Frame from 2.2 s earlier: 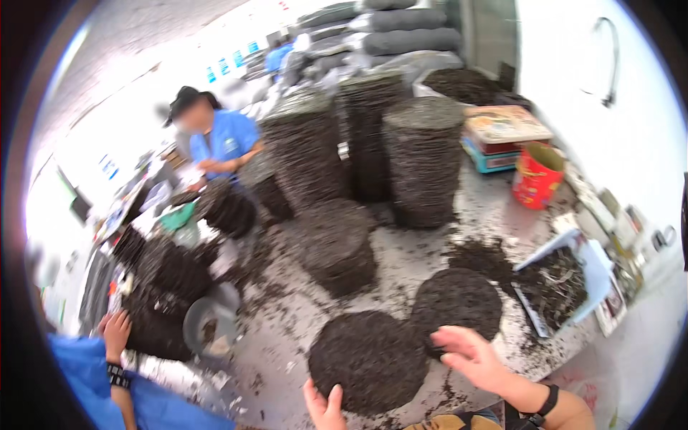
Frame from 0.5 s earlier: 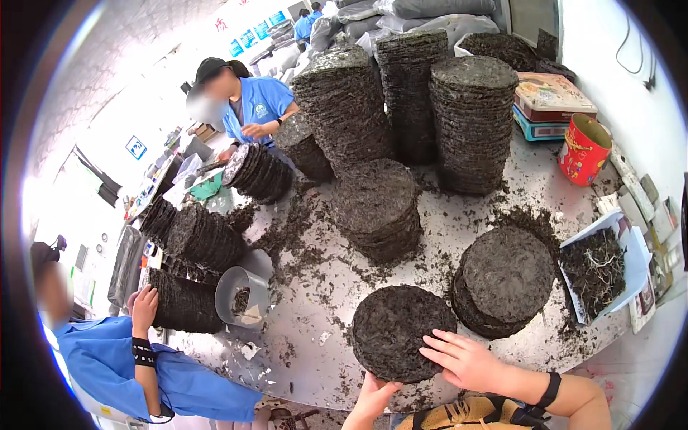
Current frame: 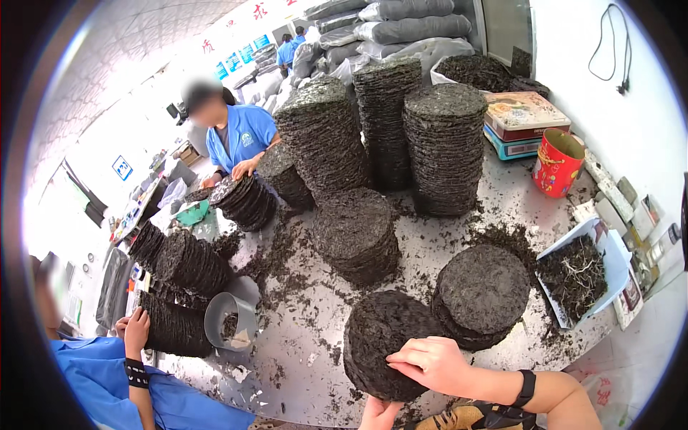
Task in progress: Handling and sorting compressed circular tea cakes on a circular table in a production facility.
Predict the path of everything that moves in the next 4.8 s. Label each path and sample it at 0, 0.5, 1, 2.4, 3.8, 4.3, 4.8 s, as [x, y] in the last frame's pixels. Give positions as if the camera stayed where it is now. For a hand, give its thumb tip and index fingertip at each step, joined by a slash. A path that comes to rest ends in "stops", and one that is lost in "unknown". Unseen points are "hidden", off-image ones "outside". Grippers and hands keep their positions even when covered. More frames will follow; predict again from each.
dark round tea cake: [393, 344] [400, 342] [386, 335] [432, 320] [486, 292] stops
left hand: [398, 398]/[386, 373] [401, 399]/[395, 378] [374, 386]/[372, 368] [417, 366]/[419, 360] [491, 370]/[501, 332] stops
right hand: [396, 367]/[393, 361] [398, 365]/[398, 364] [540, 319]/[541, 297] [524, 325]/[515, 309] [513, 305]/[513, 305] [534, 302]/[533, 303] [514, 300]/[518, 296]

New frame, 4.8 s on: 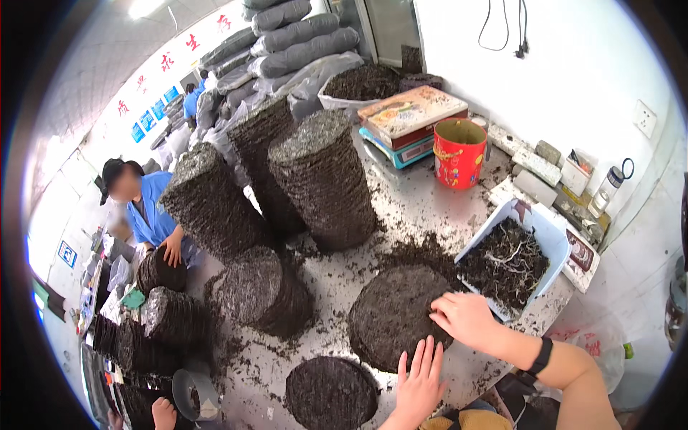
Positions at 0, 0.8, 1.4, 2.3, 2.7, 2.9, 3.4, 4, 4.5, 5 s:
stack of dark tea cakes: [401, 321] [401, 321] [401, 321] [401, 321] [401, 321] [401, 321] [401, 321] [401, 321] [401, 321] [412, 310]
left hand: [445, 383]/[439, 347] [445, 381]/[440, 346] [445, 384]/[439, 348] [445, 384]/[439, 350] [443, 381]/[439, 348] [441, 376]/[440, 346] [445, 380]/[439, 345] [444, 379]/[437, 344] [420, 405]/[418, 390] [417, 349]/[412, 348]
right hand: [438, 317]/[441, 311] [480, 303]/[480, 300] [474, 289]/[474, 284] [472, 297]/[473, 292] [457, 294]/[456, 293] [483, 285]/[483, 280] [488, 271]/[491, 262] [477, 272]/[477, 270] [462, 298]/[469, 265] [448, 338]/[448, 309]

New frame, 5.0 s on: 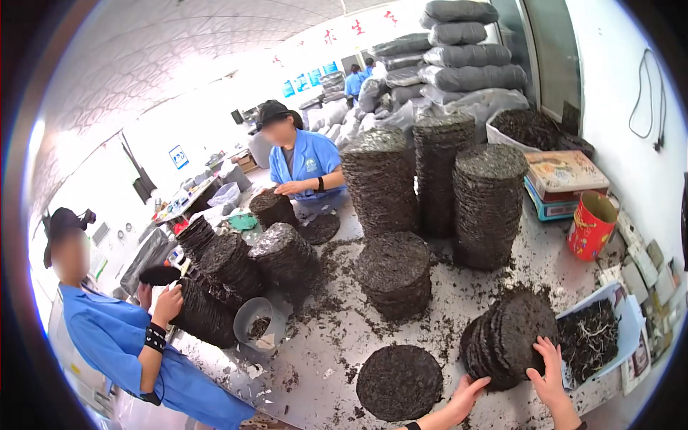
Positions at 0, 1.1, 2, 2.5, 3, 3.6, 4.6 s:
stack of dark tea cakes: [509, 340] [308, 351] stops
dark round tea cake: hidden [405, 380] [492, 359] [482, 355] [482, 355] hidden hidden
dark round tea cake: hidden hidden [412, 385] [398, 389] [412, 378] [486, 354] [486, 354]
dark round tea cake: hidden hidden hidden hidden hidden [397, 382] [423, 366]
left hand: [487, 378]/[480, 377] [301, 401]/[308, 396] [368, 422]/[381, 407] [358, 422]/[369, 408] [390, 428]/[393, 406] [378, 426]/[376, 405] outside/[395, 407]
right hand: [526, 373]/[535, 350] [428, 418]/[414, 387] [524, 367]/[535, 364] [485, 392]/[492, 378] [428, 423]/[430, 393] [515, 374]/[533, 356] [433, 413]/[433, 387]

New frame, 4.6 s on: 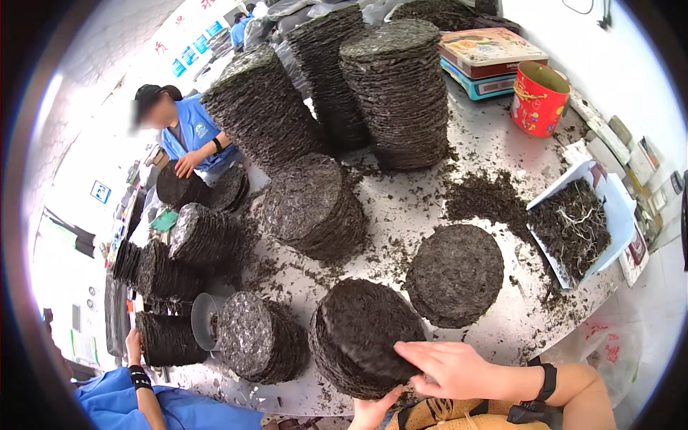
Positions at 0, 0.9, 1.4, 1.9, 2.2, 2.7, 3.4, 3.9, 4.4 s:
dark round tea cake: [374, 328] [457, 272] [457, 272] hidden hidden hidden hidden hidden hidden
dark round tea cake: hidden [377, 336] [373, 318] [449, 268] [450, 269] [450, 269] hidden hidden hidden
dark round tea cake: hidden hidden hidden [352, 336] [359, 336] [368, 337] [454, 265] [454, 264] hidden
dark round tea cake: hidden hidden hidden hidden hidden hidden [366, 339] [372, 328] [456, 263]
left hand: [398, 391]/[376, 365] [395, 395]/[381, 370] [395, 383]/[378, 362] [369, 385]/[350, 366] [377, 385]/[357, 363] [393, 388]/[380, 365] [387, 388]/[372, 369] [404, 385]/[391, 364] [371, 385]/[354, 360]
right hand: [414, 376]/[401, 346] [399, 383]/[391, 351] [417, 367]/[408, 327] [477, 304]/[490, 268] [472, 307]/[480, 278] [406, 381]/[390, 348] [477, 302]/[474, 281] [408, 389]/[396, 344] [501, 271]/[514, 245]

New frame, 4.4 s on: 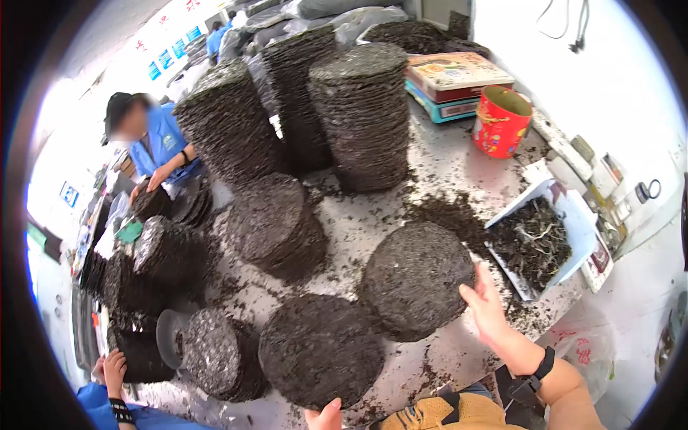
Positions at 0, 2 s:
right hand: [461, 286]/[474, 261] [464, 311]/[467, 280]

